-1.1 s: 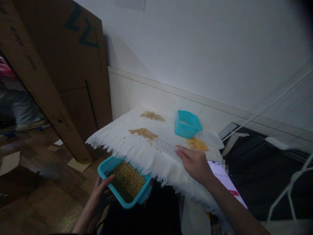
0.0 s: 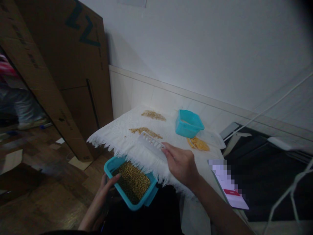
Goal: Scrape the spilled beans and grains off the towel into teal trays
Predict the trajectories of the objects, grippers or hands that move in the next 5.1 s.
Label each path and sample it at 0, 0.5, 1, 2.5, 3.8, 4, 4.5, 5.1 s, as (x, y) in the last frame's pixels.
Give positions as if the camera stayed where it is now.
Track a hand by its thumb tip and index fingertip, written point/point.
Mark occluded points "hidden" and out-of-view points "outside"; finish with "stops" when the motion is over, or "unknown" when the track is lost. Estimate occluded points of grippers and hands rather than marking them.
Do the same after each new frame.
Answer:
left hand: (122, 172)/(116, 169) (119, 171)/(114, 169) (115, 171)/(111, 169) (115, 171)/(110, 169) (119, 171)/(113, 168) (118, 171)/(112, 168) stops
right hand: (164, 149)/(156, 145) (169, 141)/(163, 138) (160, 151)/(153, 148) (176, 143)/(170, 140) (168, 144)/(161, 141) (173, 138)/(168, 136) (173, 139)/(168, 137) (166, 138)/(160, 136)

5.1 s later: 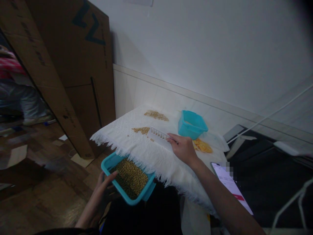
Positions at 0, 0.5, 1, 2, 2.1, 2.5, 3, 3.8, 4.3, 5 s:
left hand: (119, 169)/(113, 167) (116, 169)/(110, 167) (116, 168)/(110, 167) (111, 168)/(104, 166) (111, 168)/(105, 166) (112, 168)/(107, 167) (115, 169)/(108, 167) (115, 169)/(108, 167) (118, 169)/(111, 167) (119, 169)/(112, 167)
right hand: (169, 139)/(163, 136) (158, 148)/(151, 146) (155, 138)/(149, 135) (187, 141)/(182, 139) (187, 141)/(182, 139) (189, 143)/(184, 141) (188, 144)/(183, 141) (181, 143)/(176, 140) (180, 145)/(174, 142) (170, 145)/(163, 144)

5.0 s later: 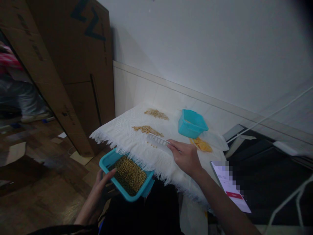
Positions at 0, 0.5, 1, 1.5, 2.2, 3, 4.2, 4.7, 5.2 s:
right hand: (170, 144)/(163, 143) (162, 158)/(153, 157) (185, 137)/(180, 135) (184, 142)/(179, 140) (182, 142)/(177, 140) (169, 149)/(161, 147) (181, 141)/(176, 139) (176, 139)/(171, 136) (173, 139)/(168, 137)

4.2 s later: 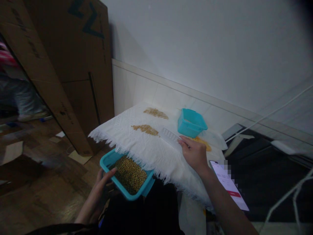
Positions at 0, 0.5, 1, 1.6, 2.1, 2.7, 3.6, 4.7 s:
right hand: (180, 140)/(175, 138) (176, 138)/(170, 135) (173, 138)/(168, 136) (175, 145)/(168, 143) (165, 152)/(156, 151) (168, 134)/(163, 131) (169, 138)/(163, 136) (165, 140)/(160, 137)

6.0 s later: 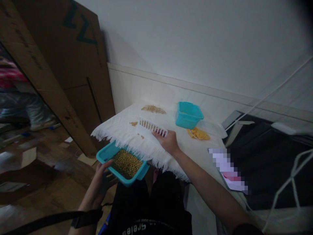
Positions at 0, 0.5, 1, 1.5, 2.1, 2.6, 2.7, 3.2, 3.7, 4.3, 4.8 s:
right hand: (151, 132)/(153, 135) (148, 137)/(152, 141) (159, 124)/(161, 127) (162, 125)/(165, 129) (163, 126)/(167, 130) (164, 127)/(168, 130) (164, 127)/(167, 131) (156, 128)/(161, 132) (152, 132)/(156, 134) (162, 124)/(165, 128) (162, 127)/(166, 131)

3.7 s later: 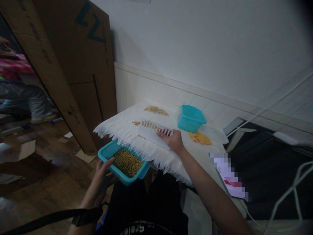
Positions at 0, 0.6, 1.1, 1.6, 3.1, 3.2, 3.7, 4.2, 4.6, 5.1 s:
right hand: (155, 133)/(158, 135) (165, 125)/(168, 130) (165, 127)/(169, 132) (165, 127)/(169, 132) (152, 134)/(156, 136) (150, 136)/(153, 138) (163, 125)/(166, 130) (160, 128)/(164, 132) (154, 133)/(156, 135) (169, 120)/(174, 124)

